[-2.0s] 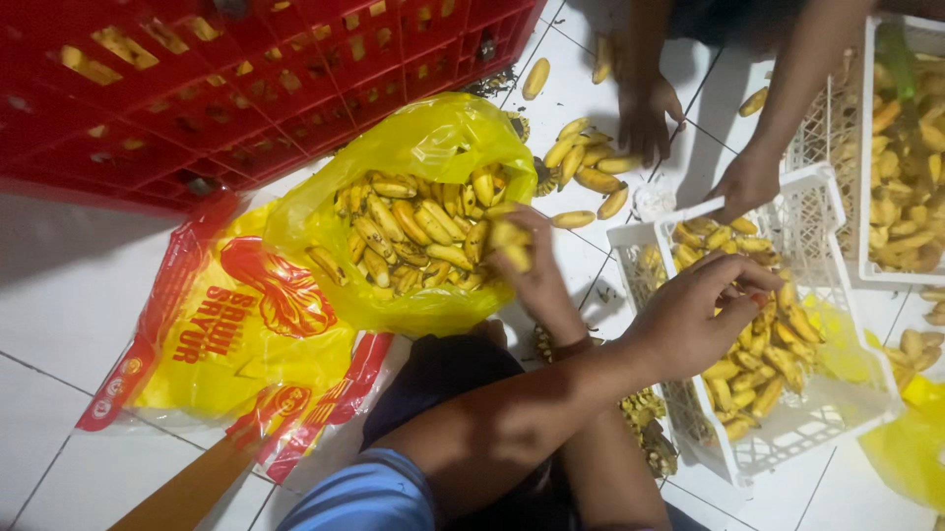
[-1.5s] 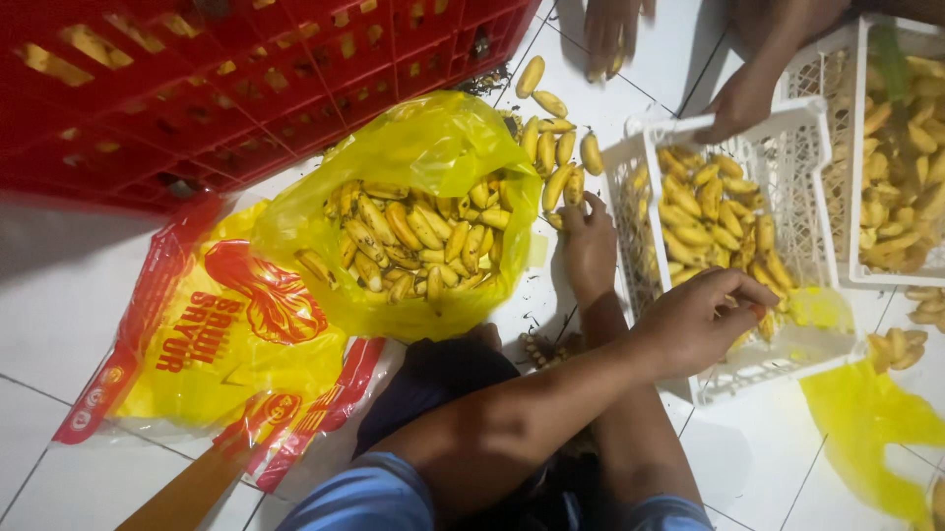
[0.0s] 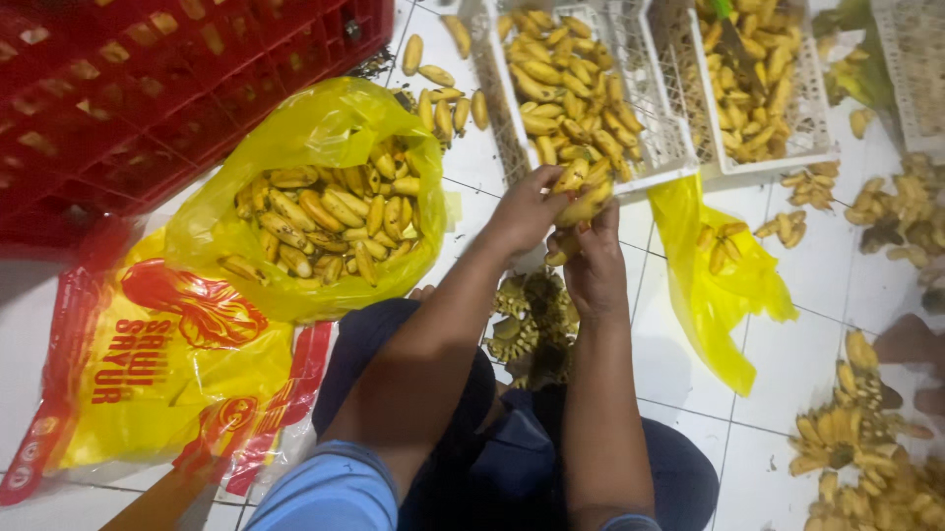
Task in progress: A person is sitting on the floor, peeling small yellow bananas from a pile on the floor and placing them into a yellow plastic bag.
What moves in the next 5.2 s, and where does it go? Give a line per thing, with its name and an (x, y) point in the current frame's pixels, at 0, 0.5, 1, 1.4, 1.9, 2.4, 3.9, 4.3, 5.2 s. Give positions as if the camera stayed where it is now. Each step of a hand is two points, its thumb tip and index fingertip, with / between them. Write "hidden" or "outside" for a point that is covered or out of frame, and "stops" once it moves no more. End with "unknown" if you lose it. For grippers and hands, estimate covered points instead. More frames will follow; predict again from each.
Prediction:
handful of small bananas: (580, 204) (560, 221) (343, 208) hidden hidden hidden hidden hidden hidden
small yellow banana: hidden hidden hidden hidden hidden hidden (318, 195) (397, 192) (404, 188)
left hand: (579, 212)/(577, 185) (541, 220)/(545, 183) (319, 229)/(318, 226) (567, 118)/(577, 95) (565, 127)/(568, 106) (579, 128)/(588, 118) (546, 122)/(560, 112) (551, 126)/(562, 118) (568, 137)/(583, 129)
right hand: (577, 229)/(595, 194) (564, 246)/(567, 231) (362, 232)/(369, 196) (420, 282)/(407, 303) (435, 128)/(439, 100) (406, 115)/(433, 86) (340, 241)/(295, 211) (381, 210)/(374, 162) (386, 197)/(382, 167)

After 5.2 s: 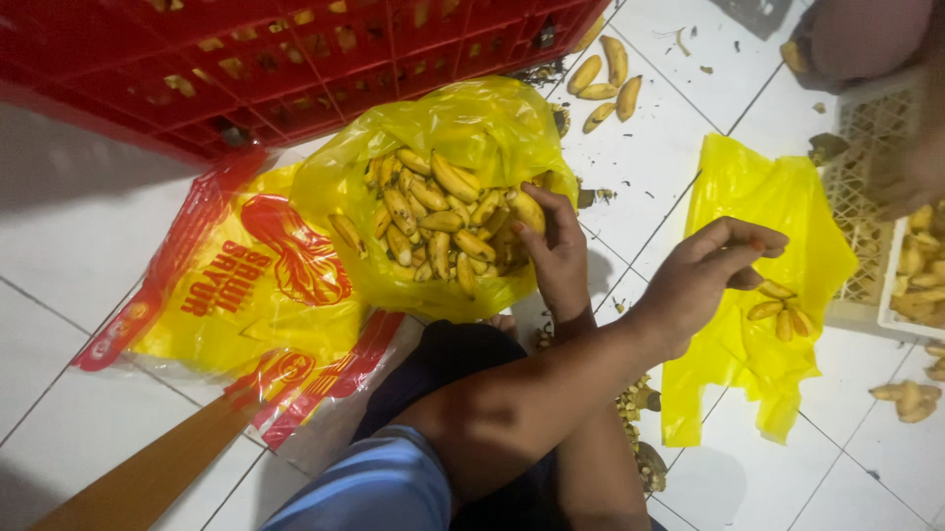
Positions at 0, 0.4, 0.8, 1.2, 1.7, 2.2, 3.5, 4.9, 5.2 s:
small yellow banana: (527, 211) (652, 134) (641, 96) (641, 96) (641, 96) (634, 86) (600, 153) hidden hidden
left hand: (758, 250)/(778, 247) (753, 242)/(774, 228) (727, 222)/(746, 217) (713, 231)/(739, 227) (760, 289)/(783, 280) (717, 245)/(737, 241) (738, 253)/(754, 251) (740, 250)/(754, 250) (743, 259)/(757, 258)
right hand: (521, 228)/(528, 196) (661, 130)/(672, 116) (689, 161)/(693, 131) (641, 327)/(613, 351) (645, 271)/(635, 270) (581, 117)/(610, 74) (592, 176)/(606, 161) (553, 94)/(543, 90) (588, 136)/(579, 130)

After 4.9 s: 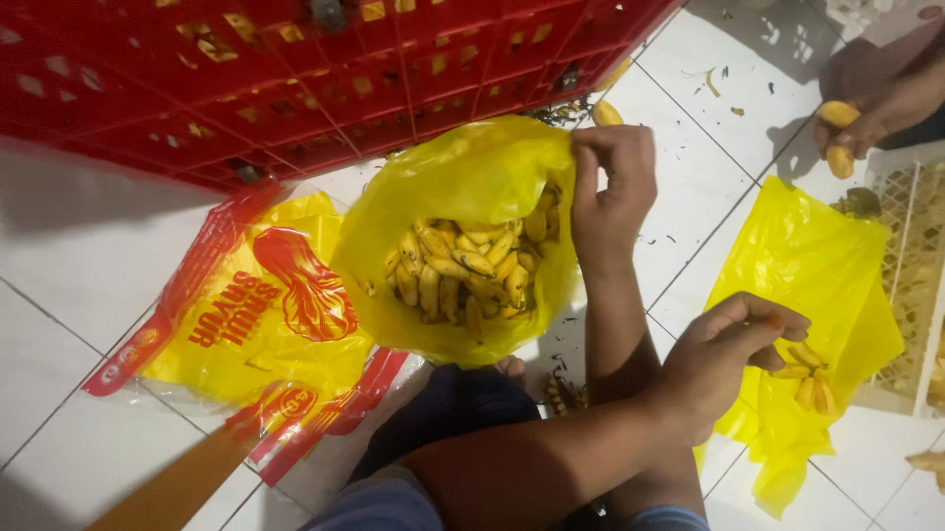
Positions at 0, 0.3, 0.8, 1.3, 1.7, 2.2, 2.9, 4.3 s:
short plump banana: (607, 115) (607, 115) (607, 115) (623, 118) (645, 113) (625, 247) hidden hidden
left hand: (778, 332)/(793, 334) (780, 343)/(797, 342) (752, 316)/(771, 319) (731, 323)/(751, 322) (751, 338)/(768, 341) (757, 324)/(769, 326) (654, 346)/(674, 333) (368, 394)/(373, 366)
right hand: (580, 157)/(570, 154) (615, 194)/(606, 187) (604, 139)/(627, 70) (633, 134)/(634, 115) (625, 151)/(618, 92) (630, 233)/(636, 218) (509, 329)/(505, 333) outside

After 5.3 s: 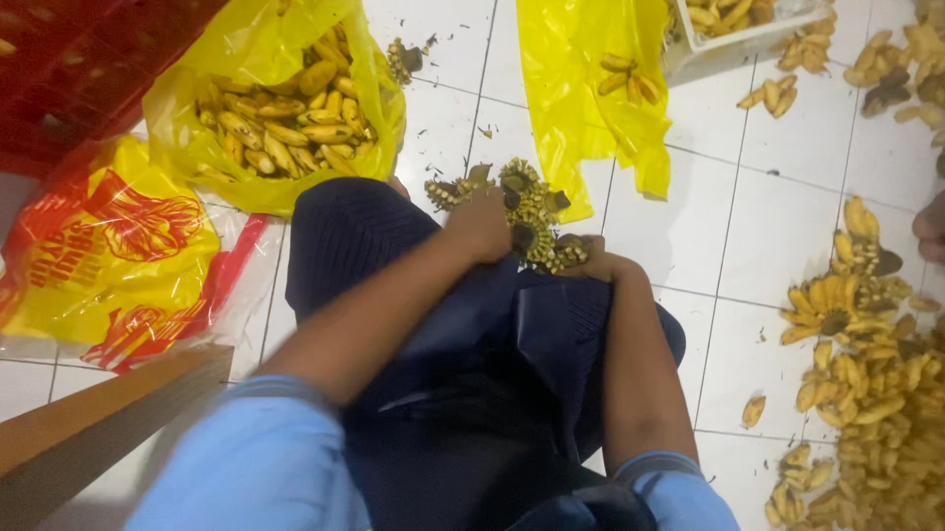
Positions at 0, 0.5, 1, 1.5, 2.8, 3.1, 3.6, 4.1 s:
pile of cut banana stems: (520, 214) (506, 208) (467, 76) (477, 49) (459, 26) (443, 0) outside outside
left hand: (509, 235)/(503, 203) (517, 225)/(488, 231) (478, 97)/(425, 98) (436, 131)/(400, 131) (458, 58)/(420, 73) (462, 29)/(419, 38) (528, 94)/(522, 75) (577, 308)/(570, 283)
right hand: (555, 282)/(585, 249) (521, 269)/(554, 220) (485, 117)/(527, 63) (498, 269)/(509, 224) (474, 49)/(516, 16) (474, 6)/outside (654, 271)/(645, 277) (611, 293)/(609, 304)

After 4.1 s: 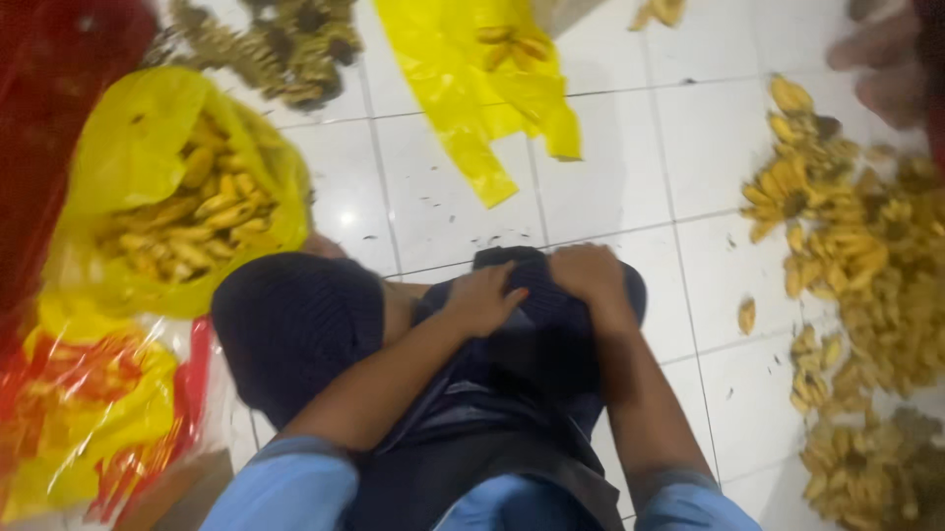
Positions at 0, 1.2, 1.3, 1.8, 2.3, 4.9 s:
left hand: (526, 296)/(515, 271) (423, 308)/(415, 283) (376, 289)/(366, 270) (329, 282)/(298, 287) (365, 268)/(359, 275) (813, 239)/(805, 221)
right hand: (556, 266)/(562, 274) (635, 360)/(656, 328) (641, 379)/(647, 352) (585, 438)/(610, 414) (603, 438)/(609, 411) unknown

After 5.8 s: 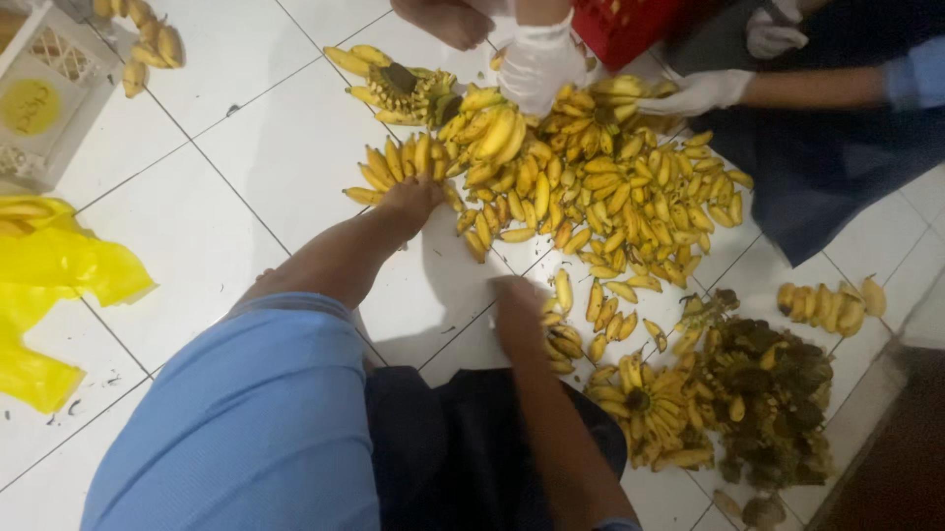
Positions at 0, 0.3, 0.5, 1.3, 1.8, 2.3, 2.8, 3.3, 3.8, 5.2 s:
fan-shaped banana bunch: (399, 171) (405, 209) (405, 282) (400, 290) (401, 291) (388, 313) (388, 309) (384, 315) stops
small ripe banana: hidden hidden hidden hidden hidden (419, 297) (411, 306) (487, 259) stops
left hand: (419, 224)/(436, 207) (424, 260)/(423, 254) (422, 328)/(433, 313) (418, 309)/(400, 318) (409, 295)/(403, 304) (390, 327)/(378, 315) (403, 318)/(385, 322) (395, 318)/(384, 310) (394, 318)/(381, 309) (409, 336)/(396, 314)
right hand: (500, 306)/(490, 284) (534, 325)/(541, 296) (507, 325)/(511, 298) (468, 380)/(481, 356) (474, 316)/(488, 303) (431, 320)/(430, 291) (409, 324)/(415, 307) (458, 304)/(463, 274) (410, 323)/(415, 310) (398, 356)/(402, 322)

